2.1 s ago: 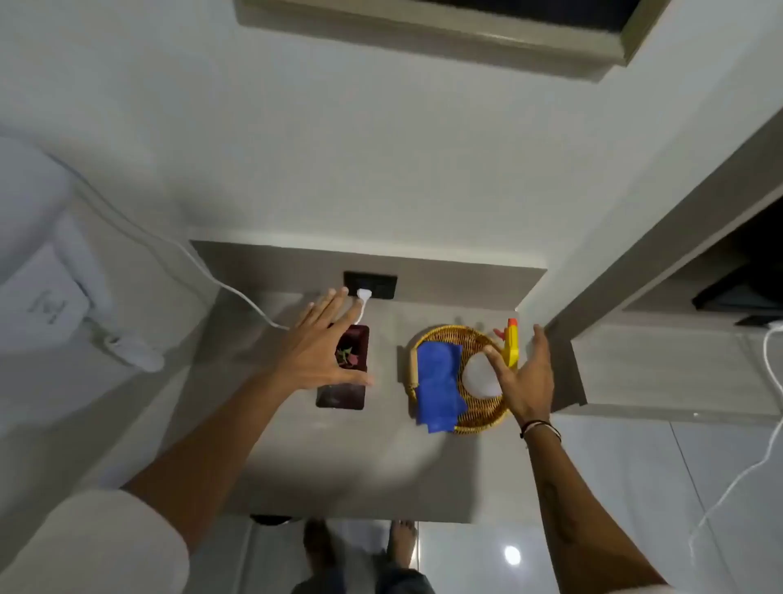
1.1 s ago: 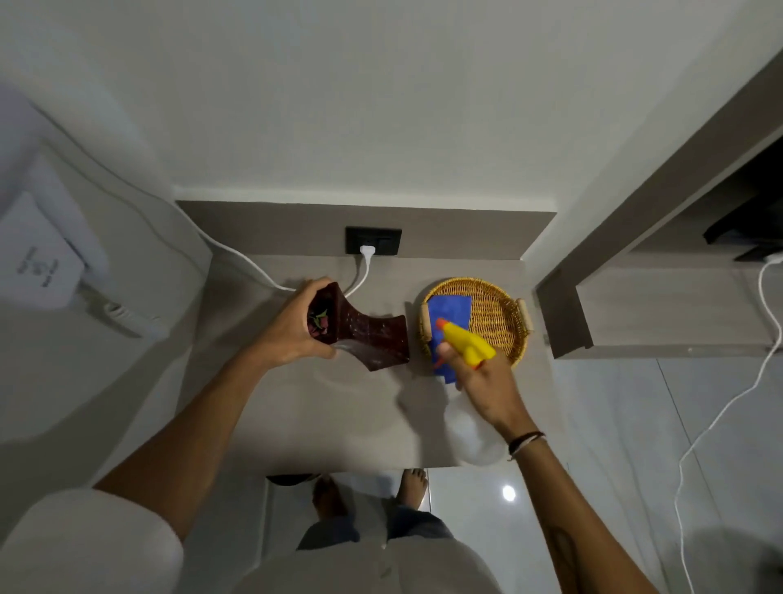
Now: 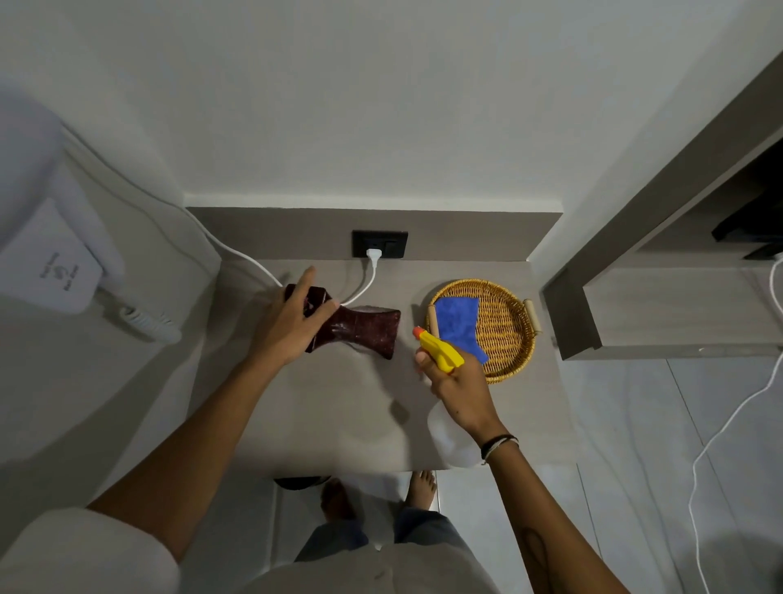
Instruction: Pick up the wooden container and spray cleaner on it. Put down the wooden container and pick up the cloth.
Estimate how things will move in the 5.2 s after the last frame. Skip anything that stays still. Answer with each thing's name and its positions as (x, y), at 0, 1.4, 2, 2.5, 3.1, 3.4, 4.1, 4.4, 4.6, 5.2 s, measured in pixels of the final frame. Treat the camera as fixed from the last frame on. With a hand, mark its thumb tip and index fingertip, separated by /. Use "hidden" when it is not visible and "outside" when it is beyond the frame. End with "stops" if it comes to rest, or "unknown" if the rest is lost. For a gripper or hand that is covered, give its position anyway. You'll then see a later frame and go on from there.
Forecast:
dark red wooden container: (346, 326) (355, 322) (357, 333) (358, 327) (347, 342) (350, 340) (352, 338) (360, 339) (361, 338) (372, 338)
spray bottle with yellow trigger: (449, 404) (437, 394) (436, 394) (435, 395) (425, 396) (429, 395) (513, 324) (504, 317) (506, 319) (512, 324)
left hand: (340, 297)/(320, 265) (346, 320)/(319, 308) (346, 345)/(329, 302) (341, 341)/(323, 306) (340, 314)/(317, 328) (339, 305)/(326, 298) (364, 298)/(323, 306) (378, 306)/(331, 298) (382, 309)/(334, 297) (401, 313)/(347, 295)
right hand: (421, 352)/(420, 328) (395, 353)/(394, 348) (395, 347)/(396, 343) (398, 358)/(402, 360) (384, 353)/(385, 341) (387, 355)/(390, 352) (511, 282)/(523, 268) (499, 285)/(515, 271) (503, 291)/(520, 276) (457, 355)/(465, 339)

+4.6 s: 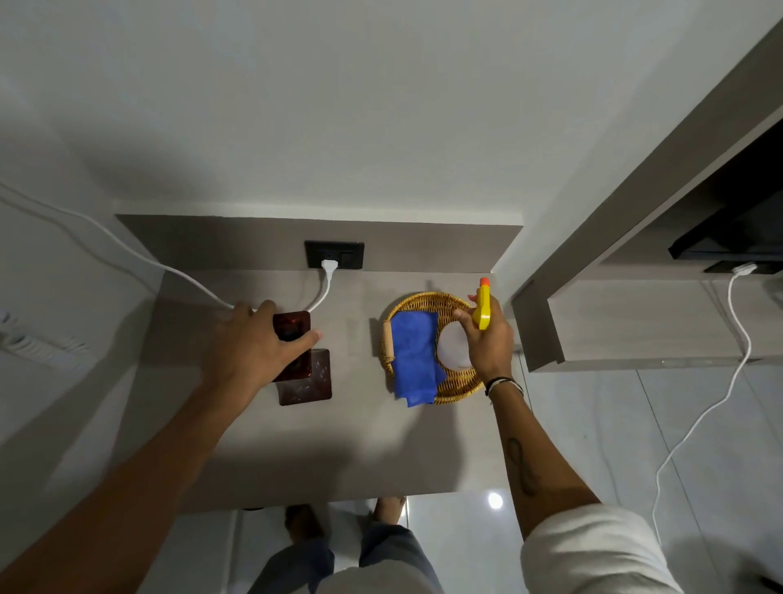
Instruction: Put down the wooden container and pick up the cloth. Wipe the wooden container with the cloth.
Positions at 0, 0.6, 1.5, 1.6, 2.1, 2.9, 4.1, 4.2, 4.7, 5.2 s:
dark red wooden container: (300, 363) (310, 362) (308, 360) (308, 360) (308, 360) (276, 365) (256, 386) (294, 372) (253, 385) (277, 365)
blue cloth: (416, 356) (416, 356) (416, 356) (416, 356) (408, 336) (392, 357) (242, 373) (223, 376) (240, 386) (317, 398)
left hand: (322, 331)/(272, 316) (338, 337)/(286, 314) (330, 379)/(298, 301) (329, 379)/(297, 302) (329, 380)/(298, 306) (287, 385)/(270, 311) (264, 410)/(245, 347) (258, 409)/(246, 350) (251, 417)/(230, 349) (262, 382)/(251, 324)
right hand: (457, 308)/(477, 292) (407, 377)/(417, 360) (389, 363)/(397, 328) (392, 363)/(396, 329) (400, 364)/(395, 327) (406, 380)/(414, 334) (284, 400)/(270, 354) (267, 403)/(253, 360) (288, 402)/(277, 363) (353, 392)/(357, 365)

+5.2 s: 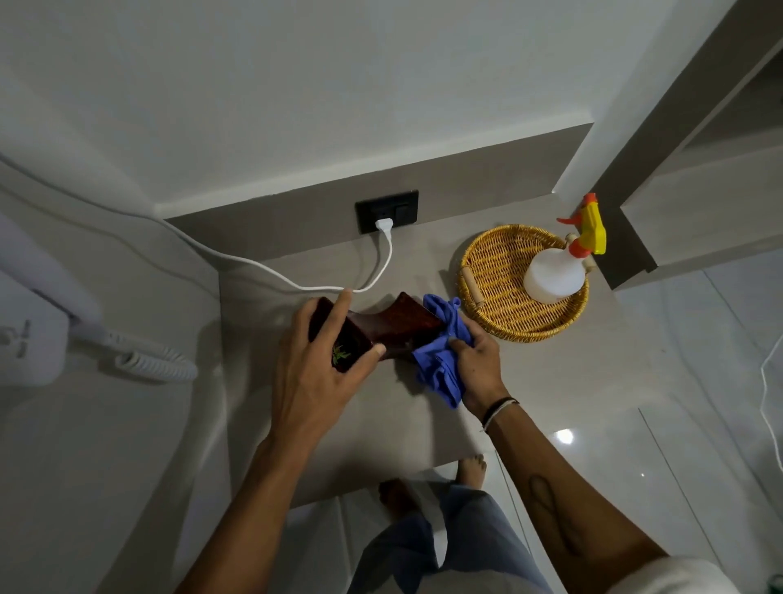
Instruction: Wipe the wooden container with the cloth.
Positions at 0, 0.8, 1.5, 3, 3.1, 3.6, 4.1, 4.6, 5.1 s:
dark red wooden container: (377, 331) (370, 335) (385, 339) (377, 335) (379, 329) (372, 343) (411, 328) (408, 330) (381, 337)
blue cloth: (440, 350) (433, 345) (423, 331) (438, 363) (442, 358) (386, 324) (379, 319) (360, 321) (452, 344)
left hand: (377, 346)/(343, 292) (389, 385)/(323, 289) (382, 384)/(354, 306) (362, 315)/(333, 307) (383, 349)/(334, 297) (364, 385)/(347, 328) (376, 382)/(357, 329) (376, 377)/(361, 327) (368, 379)/(339, 333)
right hand: (453, 344)/(449, 316) (448, 336)/(435, 314) (444, 331)/(434, 291) (445, 340)/(432, 321) (450, 339)/(434, 320) (411, 340)/(397, 307) (388, 346)/(368, 319) (384, 353)/(360, 320) (476, 340)/(465, 308)

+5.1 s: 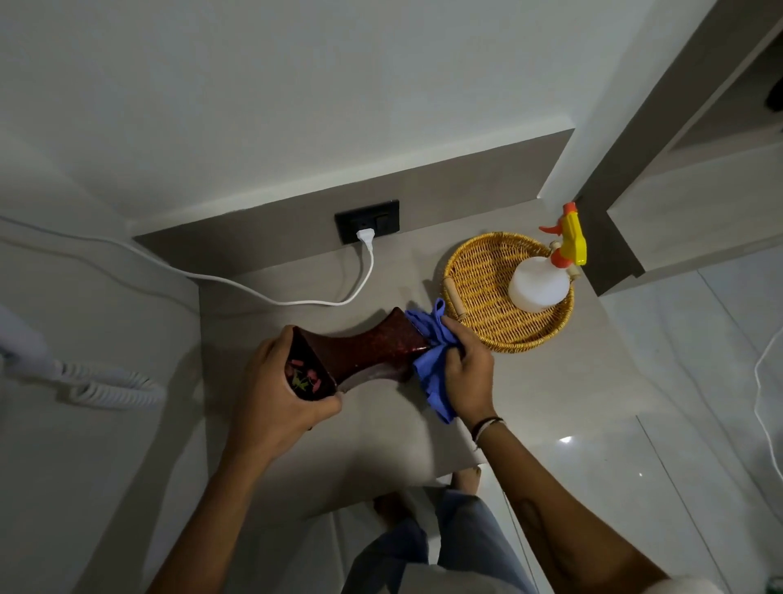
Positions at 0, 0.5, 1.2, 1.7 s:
blue cloth: (433, 358) (419, 337) (390, 324) (418, 323)
left hand: (342, 399)/(313, 351) (344, 429)/(299, 316) (342, 410)/(322, 353) (343, 402)/(320, 325)
right hand: (458, 353)/(446, 321) (438, 328)/(421, 311) (408, 359)/(398, 321) (442, 362)/(428, 324)

